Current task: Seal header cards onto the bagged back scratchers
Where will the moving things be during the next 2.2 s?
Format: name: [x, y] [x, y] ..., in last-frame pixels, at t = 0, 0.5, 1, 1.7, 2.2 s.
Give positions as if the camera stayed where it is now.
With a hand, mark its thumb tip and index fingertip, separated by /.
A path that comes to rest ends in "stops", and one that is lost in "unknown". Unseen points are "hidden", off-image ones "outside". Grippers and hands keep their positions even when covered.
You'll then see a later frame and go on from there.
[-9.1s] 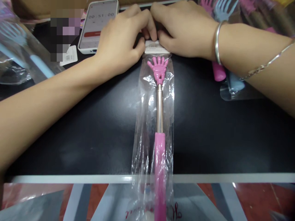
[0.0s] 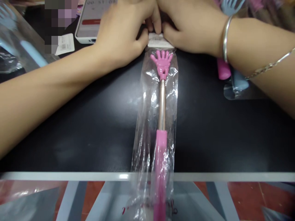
left hand: [140, 36]/[157, 29] [144, 31]/[158, 29] stops
right hand: [161, 20]/[151, 14] [161, 23]/[155, 24] [161, 26]/[157, 33] [162, 27]/[158, 31] [163, 28]/[157, 33]

